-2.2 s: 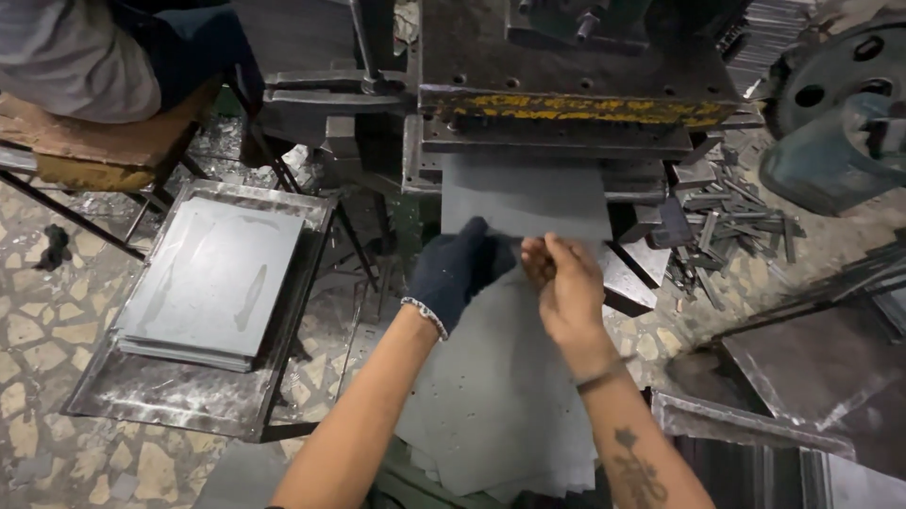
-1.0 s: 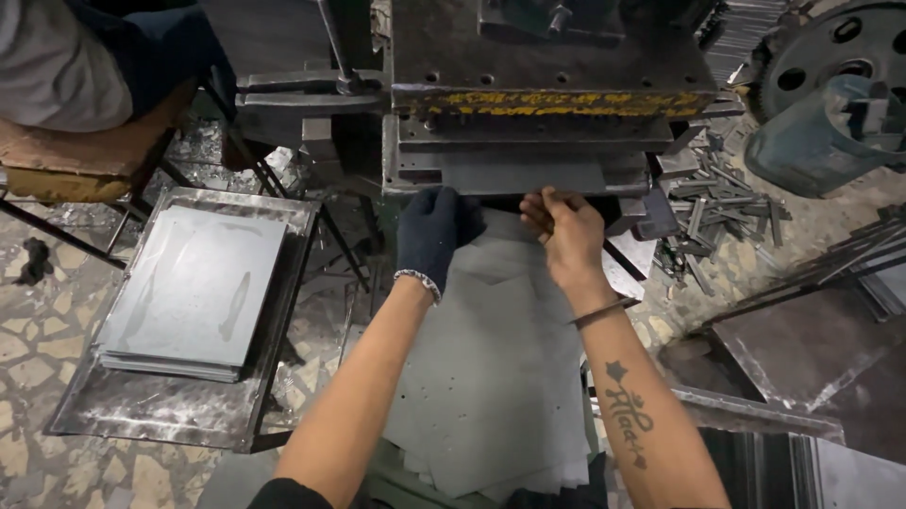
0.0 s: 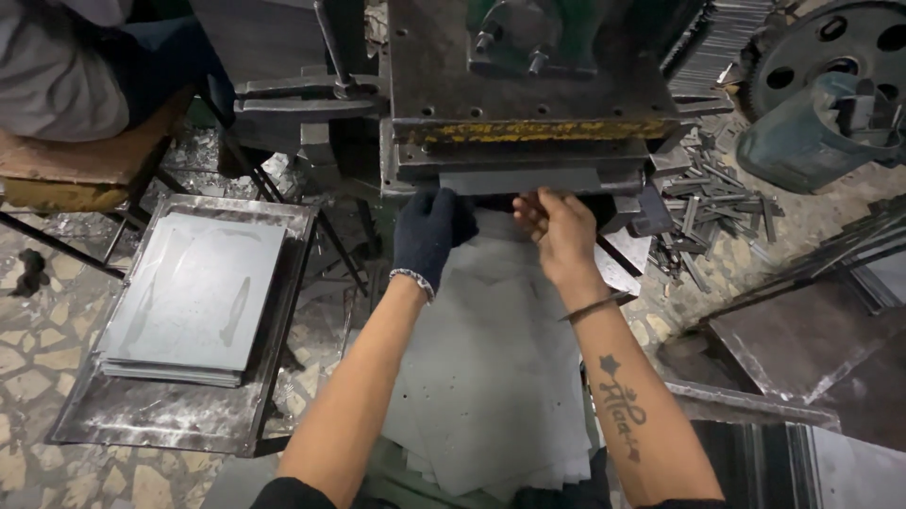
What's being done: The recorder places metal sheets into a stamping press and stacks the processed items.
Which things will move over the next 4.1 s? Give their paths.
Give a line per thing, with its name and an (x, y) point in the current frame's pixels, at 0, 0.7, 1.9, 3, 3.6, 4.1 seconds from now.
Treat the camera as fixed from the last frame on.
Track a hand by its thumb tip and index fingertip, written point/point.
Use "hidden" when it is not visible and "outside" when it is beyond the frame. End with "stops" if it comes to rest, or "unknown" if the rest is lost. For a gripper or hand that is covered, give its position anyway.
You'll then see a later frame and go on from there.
gray metal sheet: (518, 180) (497, 334) (484, 360) stops
gray metal sheet: (197, 293) (197, 293) (148, 286) (166, 340) (213, 314) (205, 321)
left hand: (464, 190)/(462, 198) (401, 419)/(392, 423) (88, 347)/(64, 347) (172, 391)/(131, 410) (217, 413)/(206, 419) (216, 416)/(196, 408)
right hand: (544, 186)/(544, 194) (539, 431)/(517, 441) (534, 389)/(514, 397) (545, 388)/(525, 395) (536, 374)/(516, 381) (543, 382)/(524, 389)

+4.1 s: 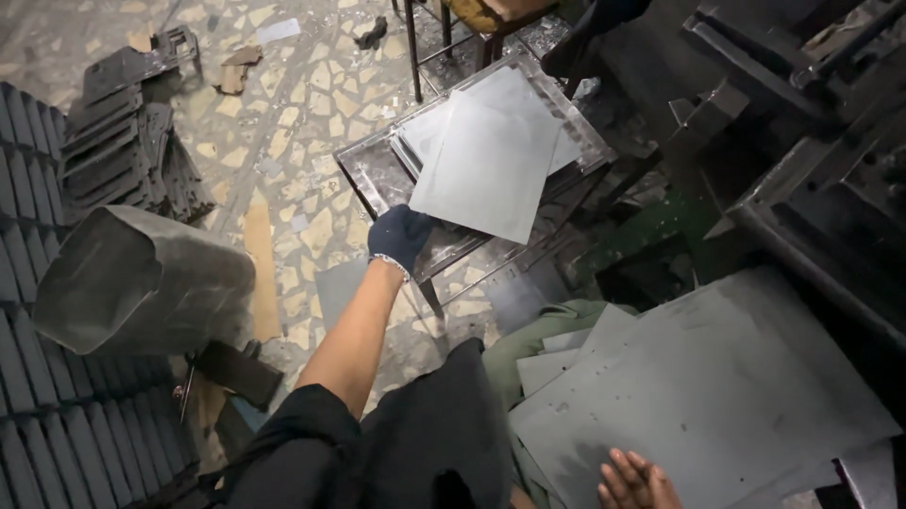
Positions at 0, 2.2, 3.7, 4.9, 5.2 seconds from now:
gray metal sheet: (486, 167) (430, 189) outside outside outside
left hand: (421, 234)/(415, 216) (348, 225)/(366, 221) (853, 263)/(818, 259) outside/(865, 304) outside/(858, 311)
right hand: (659, 476)/(632, 459) (645, 469)/(618, 452) outside outside outside

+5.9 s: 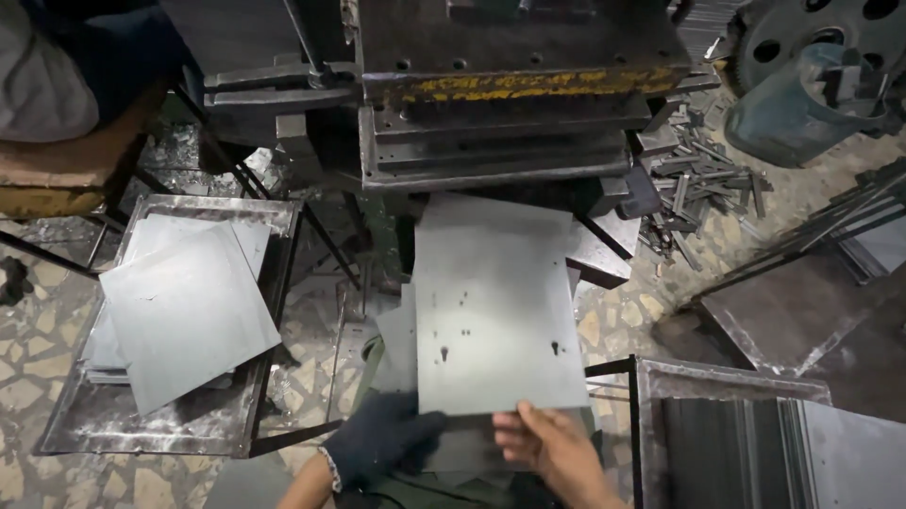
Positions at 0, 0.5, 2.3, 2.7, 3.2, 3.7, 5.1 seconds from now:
gray metal sheet: (497, 322) (480, 372) (480, 372) (480, 372) (480, 372) (480, 372) hidden
gray metal sheet: (190, 315) (181, 313) (468, 148) (485, 149) (501, 152) (502, 156) (459, 359)
gray metal sheet: hidden hidden (178, 286) (178, 286) (178, 286) (178, 286) (145, 294)
left hand: (433, 420)/(428, 428) (304, 324)/(236, 290) (409, 183)/(414, 187) (421, 172)/(421, 177) (453, 169)/(452, 178) (460, 167)/(460, 183) (253, 335)/(213, 323)
right hand: (526, 407)/(506, 415) (513, 420)/(499, 446) (486, 161)/(486, 171) (500, 157)/(503, 165) (518, 160)/(520, 166) (520, 158)/(521, 166) (532, 396)/(512, 407)

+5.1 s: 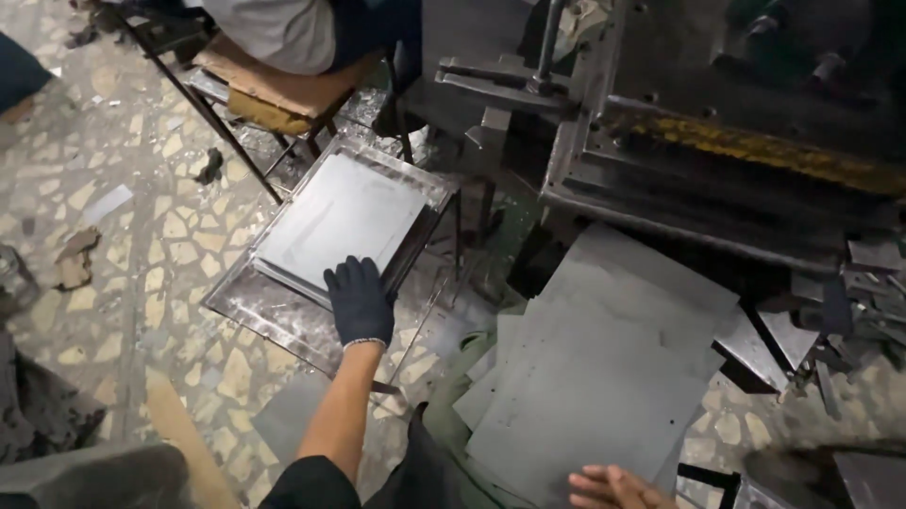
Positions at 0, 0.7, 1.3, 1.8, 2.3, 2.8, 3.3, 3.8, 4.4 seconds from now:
gray metal sheet: (344, 226) (329, 229) (313, 235) (342, 268) (503, 257) (708, 233) (718, 224) (734, 231) (731, 240)
left hand: (390, 292)/(367, 268) (335, 238)/(334, 227) (362, 184)/(318, 159) (377, 325)/(356, 299) (415, 304)/(420, 292) (612, 230)/(602, 231) (622, 218)/(611, 221) (645, 225)/(634, 230) (645, 226)/(634, 236)
right hand: (619, 476)/(590, 474) (621, 449)/(595, 456) (647, 449)/(618, 452) (617, 448)/(590, 451) (559, 417)/(540, 405) (699, 260)/(693, 270) (706, 237)/(704, 247) (715, 241)/(715, 253) (716, 241)/(716, 253)

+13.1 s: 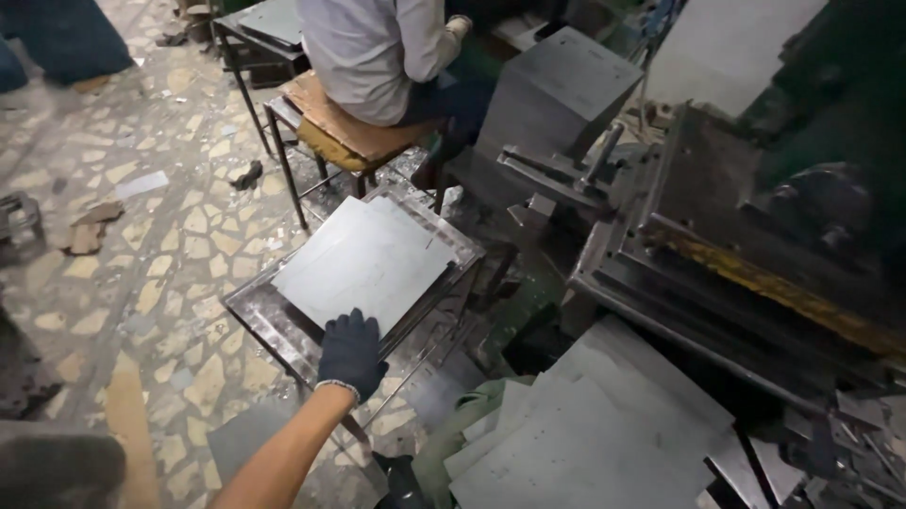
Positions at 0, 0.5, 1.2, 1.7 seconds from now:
gray metal sheet: (362, 269) (357, 270) (535, 309) (687, 378)
left hand: (383, 366)/(371, 322) (385, 333)/(368, 309) (440, 337)/(454, 329) (605, 348)/(590, 341)

